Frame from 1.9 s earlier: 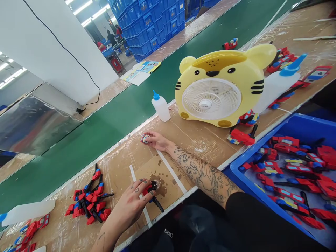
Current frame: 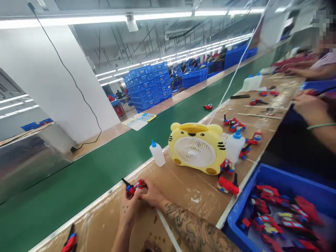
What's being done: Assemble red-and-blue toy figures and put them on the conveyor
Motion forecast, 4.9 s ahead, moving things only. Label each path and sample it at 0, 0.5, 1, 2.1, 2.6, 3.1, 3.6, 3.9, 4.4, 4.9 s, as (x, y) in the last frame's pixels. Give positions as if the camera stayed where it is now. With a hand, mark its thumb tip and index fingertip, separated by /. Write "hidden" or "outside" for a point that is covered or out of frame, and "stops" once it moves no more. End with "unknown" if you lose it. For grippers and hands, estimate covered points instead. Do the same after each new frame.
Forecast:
red toy body with black antenna: (131, 189) (141, 178) (126, 183) (120, 172) stops
small red-and-blue toy face piece: (141, 185) (146, 178) (130, 183) (120, 172) (121, 168) stops
left hand: (139, 187)/(134, 184) (147, 176)/(142, 173) (133, 179)/(127, 178) (125, 171)/(115, 169) unknown
right hand: (137, 197)/(138, 182) (142, 187)/(144, 176) (141, 182)/(142, 174) (139, 191)/(139, 189) (139, 196)/(137, 193) (142, 195)/(136, 195) (137, 197)/(137, 200) (136, 202)/(142, 203) stops

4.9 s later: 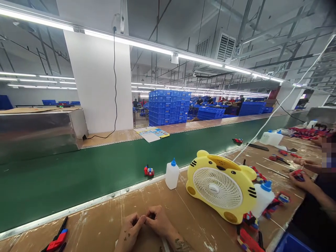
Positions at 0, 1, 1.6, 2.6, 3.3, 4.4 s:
left hand: (144, 214)/(138, 227) (144, 214)/(137, 226) (145, 215)/(144, 223) (144, 216)/(142, 217) stops

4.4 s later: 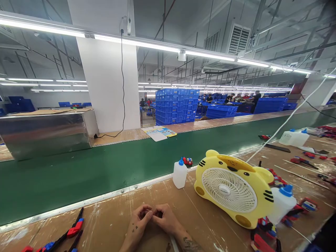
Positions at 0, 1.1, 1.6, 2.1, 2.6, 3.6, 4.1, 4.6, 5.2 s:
left hand: (152, 211)/(152, 214) (152, 212)/(149, 205) (152, 213)/(148, 203) (152, 213)/(148, 198) (152, 210)/(146, 224) (152, 211)/(147, 223) (152, 217)/(151, 208) (152, 212)/(149, 222) (152, 216)/(150, 204)

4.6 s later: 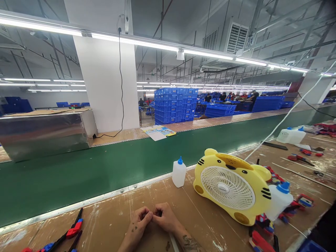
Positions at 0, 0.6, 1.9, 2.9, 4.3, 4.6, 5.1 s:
left hand: (152, 211)/(149, 221) (152, 215)/(150, 203) (153, 214)/(148, 220) (152, 212)/(146, 221) (153, 213)/(152, 213) (153, 211)/(148, 220) (152, 212)/(153, 211)

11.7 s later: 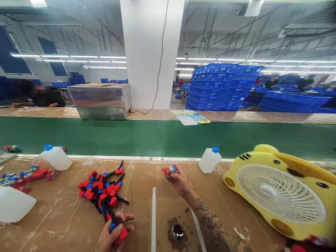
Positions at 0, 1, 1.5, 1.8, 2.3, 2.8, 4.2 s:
small red-and-blue toy face piece: (170, 171) (202, 182) (200, 182) (200, 182) (197, 184) (191, 184) hidden
red toy body with black antenna: (118, 230) (178, 235) (176, 237) (178, 235) (166, 186) (170, 184) (175, 197)
left hand: (129, 216)/(129, 214) (168, 239)/(185, 243) (162, 238)/(182, 243) (168, 238)/(185, 243) (171, 192)/(165, 180) (175, 189)/(169, 179) (179, 179)/(174, 164)
right hand: (170, 174)/(171, 168) (187, 182)/(187, 176) (186, 184)/(185, 171) (186, 184)/(183, 171) (186, 192)/(181, 178) (180, 195)/(178, 180) (183, 178)/(182, 177)

